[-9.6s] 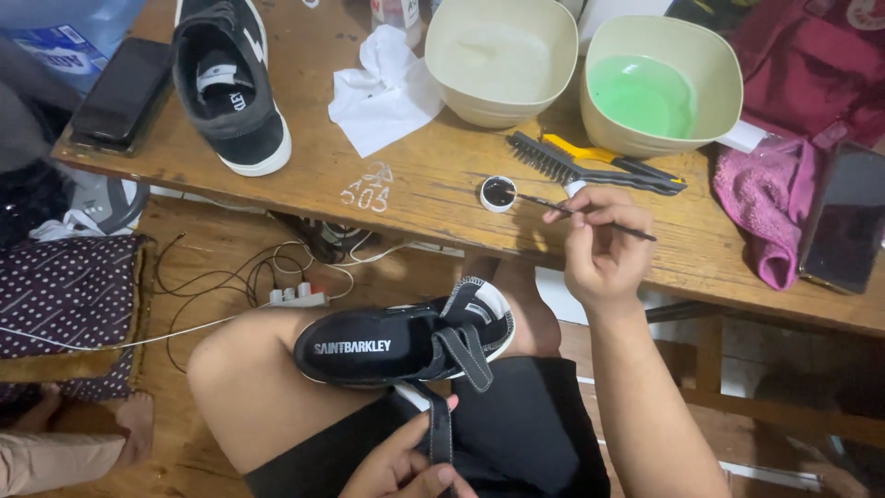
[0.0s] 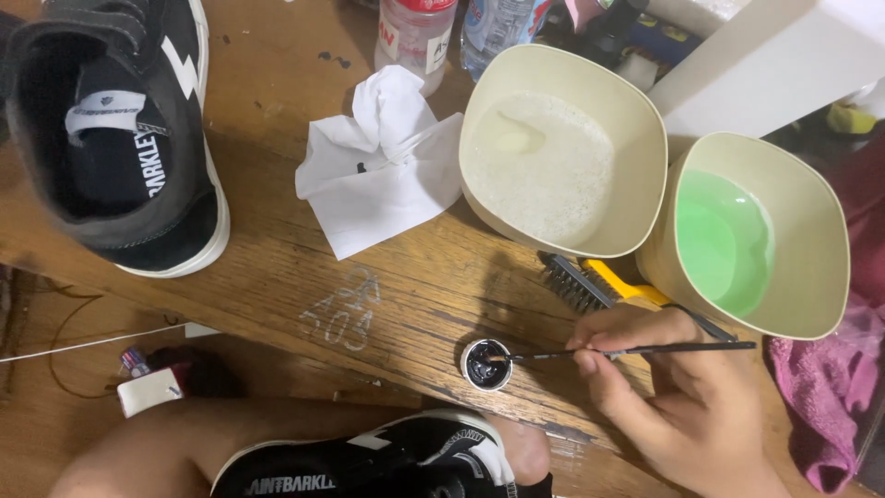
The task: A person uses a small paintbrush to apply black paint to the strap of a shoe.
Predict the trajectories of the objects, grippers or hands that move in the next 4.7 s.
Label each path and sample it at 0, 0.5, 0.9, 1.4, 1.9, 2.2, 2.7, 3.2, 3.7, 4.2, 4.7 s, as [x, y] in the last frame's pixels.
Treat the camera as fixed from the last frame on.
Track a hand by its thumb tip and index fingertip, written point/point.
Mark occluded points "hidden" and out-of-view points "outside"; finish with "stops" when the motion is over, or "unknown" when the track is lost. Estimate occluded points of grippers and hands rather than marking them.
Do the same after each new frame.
thin black paintbrush: [622, 351] [620, 368] [671, 345] outside outside outside outside outside outside outside outside
right hand: [585, 363]/[600, 344] [586, 380]/[597, 367] [648, 330]/[671, 345] outside outside outside outside outside outside outside outside

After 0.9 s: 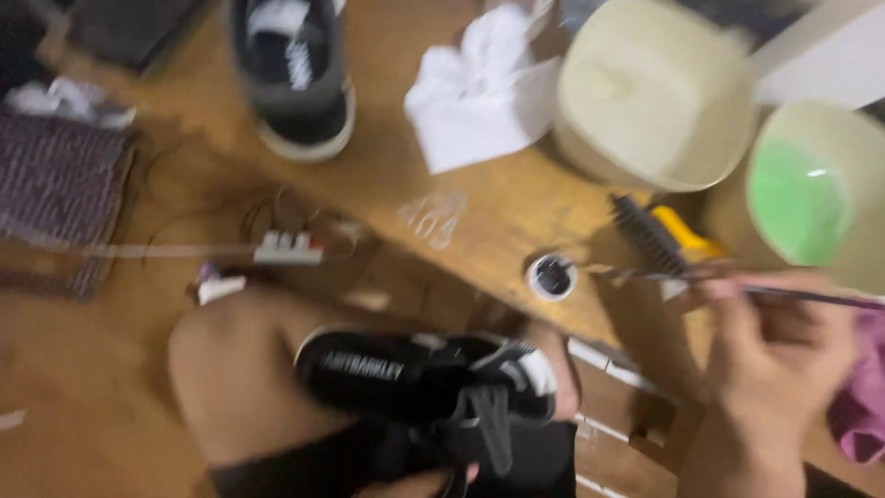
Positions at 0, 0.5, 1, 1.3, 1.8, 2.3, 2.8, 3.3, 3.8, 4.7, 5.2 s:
thin black paintbrush: [733, 286] outside outside outside outside outside outside outside outside outside outside
black sneaker with open straps: hidden [404, 406] [402, 426] stops
right hand: [711, 272]/[733, 286] outside outside outside outside/[533, 497] outside outside outside outside/[562, 497] outside outside

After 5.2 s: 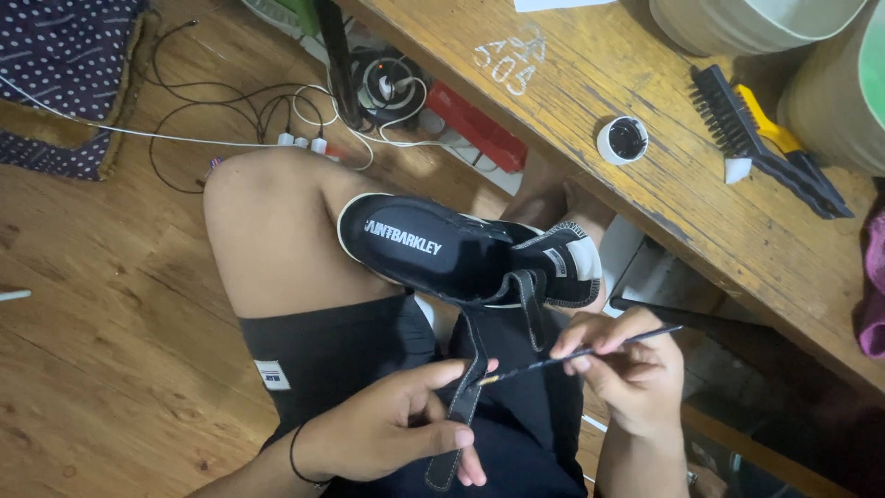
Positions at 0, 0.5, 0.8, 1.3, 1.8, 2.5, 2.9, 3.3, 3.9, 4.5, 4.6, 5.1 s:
thin black paintbrush: [578, 354] [576, 351] [567, 336] [574, 335] [570, 332] [581, 331] [585, 335] [582, 336] [580, 325] [583, 331] [587, 341] [582, 335]
right hand: [576, 357]/[601, 353] [573, 353]/[597, 344] [559, 341]/[582, 326] [564, 339]/[586, 324] [559, 334]/[582, 323] [565, 331]/[588, 325] [572, 333]/[595, 330] [569, 334]/[593, 330] [576, 316]/[595, 314] [577, 325]/[597, 321] [583, 334]/[603, 333] [576, 330]/[593, 324]

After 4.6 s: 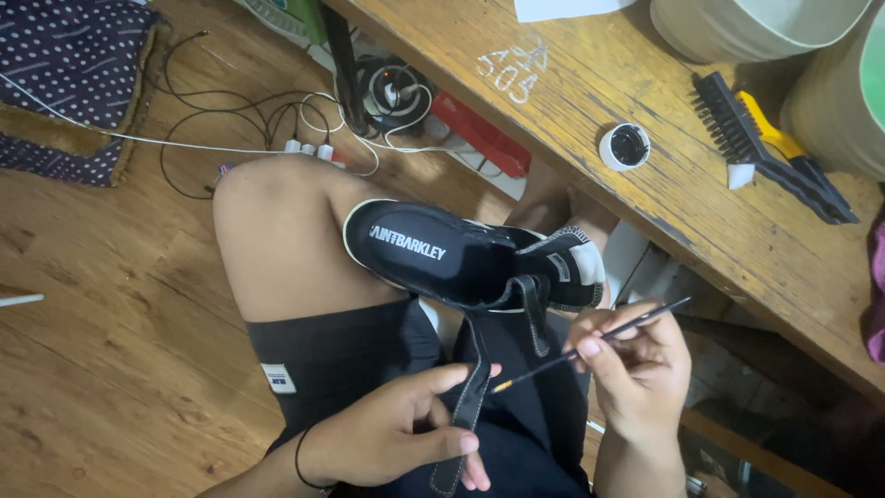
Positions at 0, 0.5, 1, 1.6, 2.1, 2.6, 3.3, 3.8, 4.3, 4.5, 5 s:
thin black paintbrush: [589, 346] [584, 340] [592, 337] [594, 326] [597, 333] [591, 333] [594, 332] [613, 328] [853, 265] [779, 217] [739, 191]
left hand: [481, 441]/[510, 384] [478, 440]/[513, 377] [483, 441]/[511, 370] [485, 438]/[514, 383] [484, 439]/[515, 372] [484, 439]/[512, 387] [480, 438]/[512, 385] [481, 439]/[509, 372] [481, 439]/[502, 372] [481, 437]/[501, 367] [482, 434]/[501, 365]
right hand: [585, 340]/[605, 338] [579, 335]/[596, 329] [592, 331]/[608, 328] [595, 322]/[610, 317] [601, 332]/[615, 324] [593, 331]/[607, 324] [601, 330]/[611, 322] [619, 330]/[635, 322] [849, 259]/outside [778, 205]/[789, 214] [742, 189]/[749, 200]

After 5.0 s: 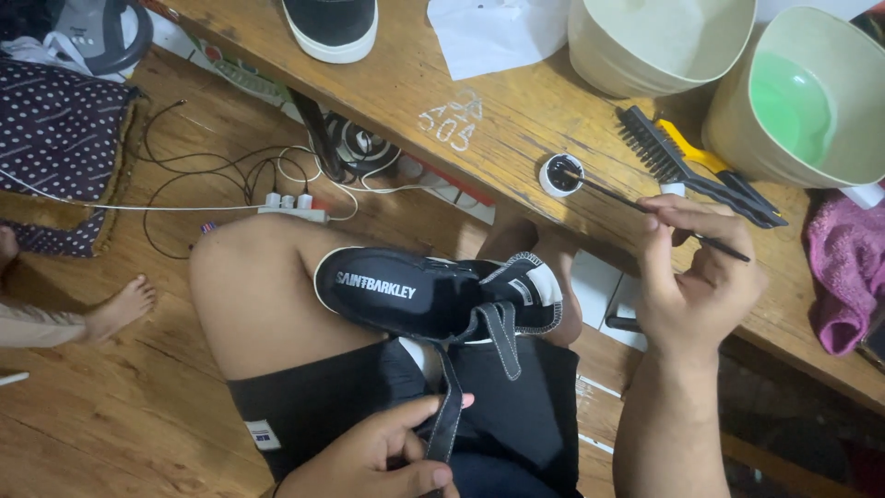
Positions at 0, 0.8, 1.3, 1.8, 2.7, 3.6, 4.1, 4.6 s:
thin black paintbrush: [655, 214] [623, 384] [555, 379] [555, 374] [555, 376] [545, 383] [539, 393] [537, 393]
right hand: [659, 212]/[664, 222] [640, 393]/[660, 378] [569, 378]/[587, 372] [569, 375]/[585, 368] [570, 375]/[586, 368] [567, 380]/[579, 375] [556, 390]/[569, 385] [553, 392]/[569, 387]

